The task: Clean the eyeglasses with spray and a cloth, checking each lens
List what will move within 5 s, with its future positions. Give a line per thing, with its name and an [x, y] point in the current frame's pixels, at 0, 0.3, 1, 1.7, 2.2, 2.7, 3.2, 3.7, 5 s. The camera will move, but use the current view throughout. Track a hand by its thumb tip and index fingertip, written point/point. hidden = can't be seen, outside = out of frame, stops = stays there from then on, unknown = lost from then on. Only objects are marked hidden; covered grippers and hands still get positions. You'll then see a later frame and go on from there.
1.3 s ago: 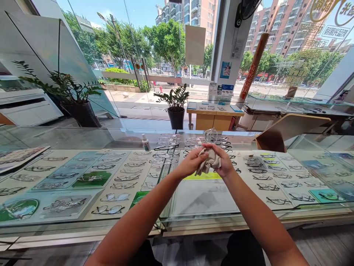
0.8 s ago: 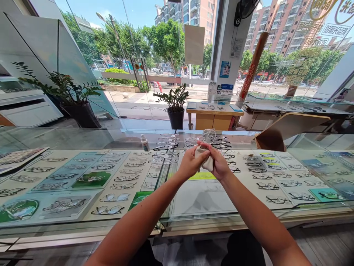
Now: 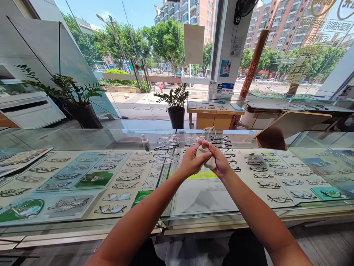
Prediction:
clear-framed eyeglasses: [209, 140] [209, 141] [209, 141] [202, 151] stops
beige cleaning cloth: [206, 157] [207, 159] [207, 159] [194, 149] [195, 149] [194, 156] [195, 152] [194, 156] [196, 151]
left hand: [212, 153]/[209, 153] [208, 148]/[204, 157] [206, 146]/[204, 156] [196, 139]/[195, 149] [204, 152]/[200, 149] [196, 142]/[196, 150] [203, 152]/[199, 149] [196, 140]/[194, 150] [201, 153]/[201, 145]
right hand: [209, 144]/[202, 143] [209, 144]/[204, 144] [209, 144]/[203, 144] [203, 151]/[200, 157] [202, 152]/[201, 159] [202, 153]/[201, 160] [202, 153]/[200, 160] [200, 154]/[198, 161] [204, 151]/[202, 159]

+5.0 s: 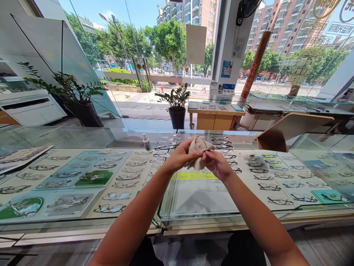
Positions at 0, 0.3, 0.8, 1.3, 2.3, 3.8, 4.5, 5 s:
clear-framed eyeglasses: [203, 152] [201, 153] [208, 144] [208, 140] [212, 106] [196, 91] stops
beige cleaning cloth: [197, 151] [194, 156] [195, 146] [195, 148] [166, 116] [149, 107] [154, 107] [155, 105]
left hand: [203, 153]/[203, 145] [203, 147]/[198, 151] [184, 130]/[194, 134] [188, 132]/[200, 133] [203, 120]/[179, 118] [186, 108]/[163, 77] [188, 108]/[167, 87] [188, 103]/[170, 87]
right hand: [206, 152]/[204, 160] [201, 155]/[199, 163] [212, 145]/[209, 151] [201, 152]/[200, 155] [226, 113]/[222, 128] [210, 114]/[228, 84] [212, 109]/[226, 89] [214, 107]/[228, 91]

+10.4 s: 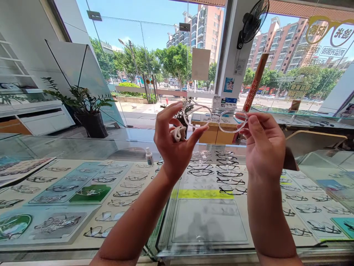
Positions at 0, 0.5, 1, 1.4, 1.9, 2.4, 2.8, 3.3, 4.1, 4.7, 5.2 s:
clear-framed eyeglasses: [215, 118] [217, 118] [209, 117] [217, 113] [212, 121] [202, 161] [202, 168] hidden hidden hidden hidden
beige cleaning cloth: [178, 133] [180, 134] [172, 133] [187, 144] [195, 167] [170, 151] [180, 156] [193, 168] [184, 160] [186, 187] [193, 166]
black round-framed eyeglasses: hidden hidden hidden hidden hidden hidden hidden [199, 173] [199, 168] [199, 161] [205, 165]
left hand: [207, 128]/[183, 106] [210, 129]/[183, 106] [210, 131]/[178, 106] [200, 119]/[194, 115] [210, 124]/[210, 143] [175, 146]/[175, 153] [188, 155]/[183, 159] [195, 169]/[195, 170] [188, 160]/[186, 164] [202, 164]/[197, 170] [205, 166]/[201, 170]
right hand: [250, 118]/[245, 117] [252, 116]/[248, 117] [245, 117]/[236, 118] [219, 127]/[218, 118] [216, 137]/[214, 136] [204, 172]/[204, 173] [203, 184]/[203, 187] [202, 183]/[203, 186] [201, 171]/[200, 170] [203, 175]/[198, 162] [208, 165]/[207, 167]

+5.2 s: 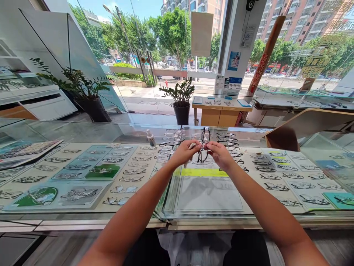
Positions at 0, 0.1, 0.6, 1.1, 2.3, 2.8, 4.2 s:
beige cleaning cloth: [192, 146] [191, 145] [182, 138] [201, 155] hidden hidden hidden
black round-framed eyeglasses: [204, 146] [206, 145] [207, 149] [215, 141] [228, 130] [228, 129] [204, 147]
small spray bottle: [151, 139] [151, 139] [151, 139] [151, 139] hidden [148, 130] [189, 142]
left hand: [204, 146]/[200, 151] [202, 144]/[199, 148] [187, 134]/[189, 135] [205, 153]/[210, 150] [158, 131]/[138, 128] [155, 132]/[151, 132] [197, 138]/[192, 145]
right hand: [207, 145]/[206, 147] [209, 144]/[209, 147] [209, 148]/[211, 150] [217, 139]/[217, 142] [231, 131]/[230, 132] [232, 131]/[231, 131] [206, 147]/[207, 150]

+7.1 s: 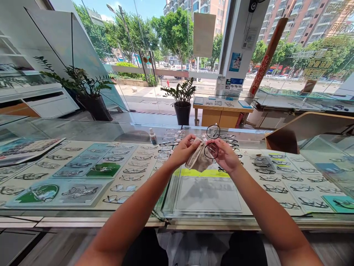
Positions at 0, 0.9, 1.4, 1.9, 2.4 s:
beige cleaning cloth: [199, 157] [203, 162] [203, 163] [203, 164] [208, 161]
left hand: [201, 141]/[198, 143] [208, 150]/[209, 156] [209, 157]/[211, 153] [210, 158]/[210, 158] [214, 156]/[214, 156]

